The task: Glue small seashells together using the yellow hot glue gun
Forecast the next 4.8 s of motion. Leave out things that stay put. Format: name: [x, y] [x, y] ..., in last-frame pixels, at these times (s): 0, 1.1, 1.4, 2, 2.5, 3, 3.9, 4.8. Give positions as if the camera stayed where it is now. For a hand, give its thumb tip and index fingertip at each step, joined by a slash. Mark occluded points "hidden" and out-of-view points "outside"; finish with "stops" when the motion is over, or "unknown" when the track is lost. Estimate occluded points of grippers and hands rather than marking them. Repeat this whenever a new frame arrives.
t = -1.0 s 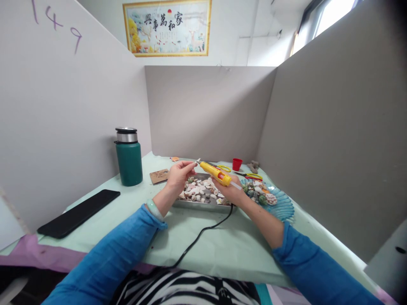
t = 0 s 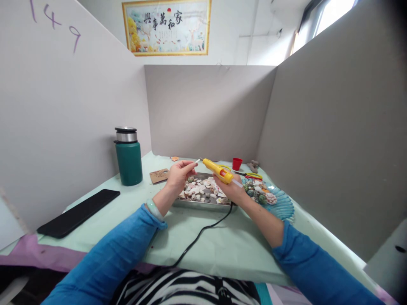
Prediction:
yellow hot glue gun: [219, 171] [218, 172] [218, 172] [218, 171] [216, 173] [216, 173] [225, 162] [225, 166]
small white seashell: [197, 162] [197, 162] [197, 162] [197, 162] [197, 161] [197, 162] [211, 172] [214, 175]
left hand: [198, 164]/[195, 164] [198, 164]/[195, 164] [198, 164]/[195, 164] [198, 164]/[195, 164] [197, 164]/[194, 164] [198, 164]/[195, 164] [211, 175]/[209, 174] [187, 193]/[191, 193]
right hand: [215, 176]/[217, 179] [215, 177]/[216, 180] [215, 177]/[217, 180] [215, 177]/[216, 179] [214, 180]/[213, 180] [214, 179]/[215, 181] [214, 171]/[215, 166] [215, 175]/[216, 171]

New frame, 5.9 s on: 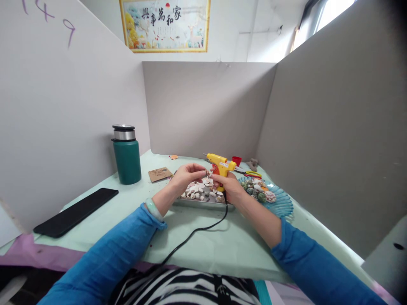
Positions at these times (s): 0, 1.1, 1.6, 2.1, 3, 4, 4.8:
left hand: [208, 173]/[205, 171] [211, 175]/[207, 174] [211, 175]/[206, 174] [212, 179]/[211, 172] [211, 181]/[213, 172] [210, 175]/[208, 172] [208, 179]/[209, 175]

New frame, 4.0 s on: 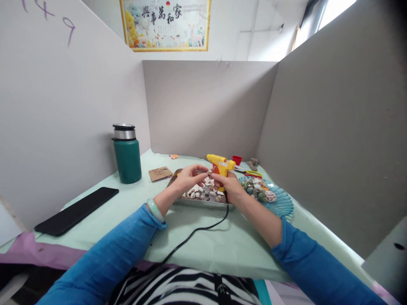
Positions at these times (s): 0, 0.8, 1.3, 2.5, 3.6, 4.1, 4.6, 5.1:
left hand: [210, 174]/[208, 172] [208, 179]/[209, 175] [210, 184]/[212, 174] [208, 180]/[211, 174] stops

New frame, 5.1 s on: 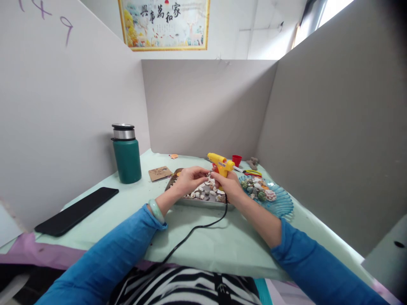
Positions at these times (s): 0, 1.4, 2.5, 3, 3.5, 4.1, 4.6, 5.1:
yellow hot glue gun: [221, 164] [219, 165] [218, 165] [217, 167] [215, 170] stops
small white seashell: [209, 175] [208, 175] [205, 175] [194, 167] stops
small brownish seashell: [208, 173] [206, 173] [203, 173] [193, 165] stops
left hand: [209, 179]/[210, 174] [209, 178]/[208, 177] [203, 175]/[204, 173] [194, 167]/[194, 165] [193, 166]/[194, 164] [195, 166]/[195, 165] [195, 165]/[194, 164] [194, 165]/[191, 163]
right hand: [212, 173]/[213, 172] [210, 174]/[212, 171] [209, 174]/[210, 173] [211, 175]/[212, 177] stops

